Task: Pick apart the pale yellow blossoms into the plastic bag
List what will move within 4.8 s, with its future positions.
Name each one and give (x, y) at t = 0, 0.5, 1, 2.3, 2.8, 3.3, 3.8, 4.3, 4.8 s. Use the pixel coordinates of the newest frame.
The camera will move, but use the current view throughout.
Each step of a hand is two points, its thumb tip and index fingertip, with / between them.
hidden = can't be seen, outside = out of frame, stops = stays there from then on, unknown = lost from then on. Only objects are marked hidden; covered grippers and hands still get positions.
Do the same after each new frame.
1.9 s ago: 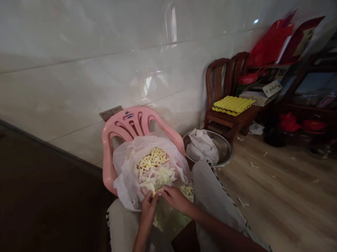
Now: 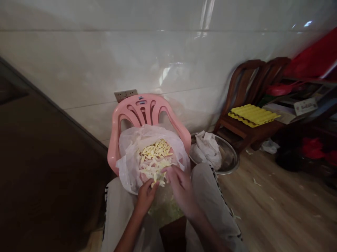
left hand: (158, 182)/(157, 187) (158, 186)/(160, 189) (157, 189)/(162, 187) (158, 185)/(160, 187) (158, 185)/(160, 183) (157, 187)/(163, 186) (158, 187)/(165, 185) (151, 181)/(152, 176) (150, 179)/(149, 171)
right hand: (171, 171)/(162, 175) (163, 179)/(164, 182) (159, 189)/(158, 190) (161, 181)/(159, 186) (161, 182)/(159, 186) (162, 183)/(165, 189) (164, 184)/(167, 189) (164, 178)/(167, 183) (165, 175)/(166, 180)

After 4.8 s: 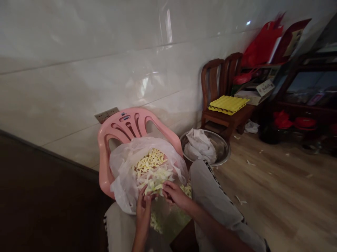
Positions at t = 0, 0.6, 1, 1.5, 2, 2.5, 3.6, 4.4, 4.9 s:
pale yellow blossom: (157, 190) (153, 200) (161, 203) (160, 211) (166, 210) (163, 207) (159, 201) (162, 200) (162, 200)
left hand: (148, 194)/(147, 186) (151, 193)/(152, 197) (161, 198)/(161, 203) (160, 201)/(159, 209) (167, 204)/(164, 213) (162, 199)/(163, 207) (159, 195)/(162, 196) (161, 198)/(162, 196) (161, 198)/(163, 197)
right hand: (162, 185)/(165, 190) (155, 202)/(159, 207) (162, 190)/(156, 186) (160, 195)/(159, 201) (163, 196)/(168, 203) (160, 188)/(167, 199) (160, 190)/(162, 194) stops

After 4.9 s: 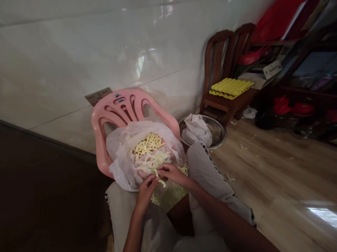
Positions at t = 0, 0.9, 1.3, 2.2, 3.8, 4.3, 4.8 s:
left hand: (159, 177)/(160, 177) (158, 178)/(160, 179) (158, 177)/(158, 181) (153, 173)/(153, 179) (158, 177)/(158, 180) (157, 176)/(157, 181) (159, 177)/(159, 180)
right hand: (158, 172)/(160, 174) (157, 172)/(159, 175) (157, 172)/(158, 175) (166, 164)/(166, 166) (156, 170)/(158, 174) (167, 158)/(167, 160) (157, 170)/(159, 173)

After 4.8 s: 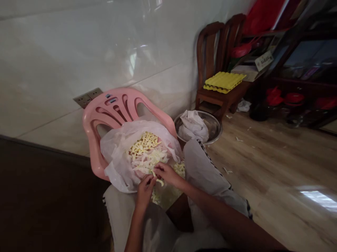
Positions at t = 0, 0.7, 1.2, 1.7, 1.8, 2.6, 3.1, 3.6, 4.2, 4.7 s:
left hand: (156, 177)/(157, 179) (156, 177)/(157, 179) (156, 178)/(157, 180) (156, 177)/(156, 181) (156, 177)/(157, 180) (156, 177)/(157, 179) (156, 177)/(157, 179) (155, 177)/(156, 178) (154, 179)/(155, 182) (148, 176)/(150, 180)
right hand: (154, 170)/(156, 172) (154, 170)/(156, 170) (157, 173)/(156, 174) (158, 163)/(160, 165) (155, 168)/(157, 170) (154, 169)/(155, 172) (157, 173)/(157, 173) (158, 170)/(158, 172) (156, 176)/(157, 176) (161, 163)/(162, 164)

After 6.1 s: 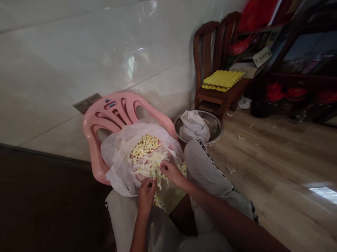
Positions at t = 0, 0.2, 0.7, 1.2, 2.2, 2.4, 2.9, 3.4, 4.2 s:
right hand: (161, 167)/(161, 169) (160, 167)/(161, 167) (154, 173)/(156, 176) (154, 172)/(155, 175) (162, 171)/(161, 171) (160, 175)/(158, 176) (157, 176)/(158, 179) (159, 174)/(160, 178) (155, 175)/(157, 179)

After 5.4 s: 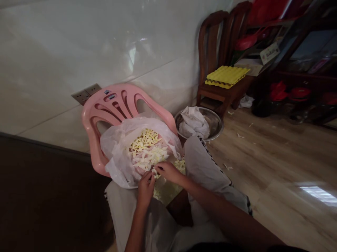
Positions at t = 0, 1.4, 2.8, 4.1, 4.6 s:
pale yellow blossom: (155, 173) (154, 172) (162, 183) hidden hidden
left hand: (155, 174)/(157, 176) (154, 172)/(156, 169) (141, 171)/(144, 173) (144, 172)/(148, 169) (143, 171)/(148, 169)
right hand: (156, 168)/(158, 174) (154, 168)/(152, 167) (161, 175)/(157, 177) (152, 152)/(151, 155) (144, 146)/(139, 144)

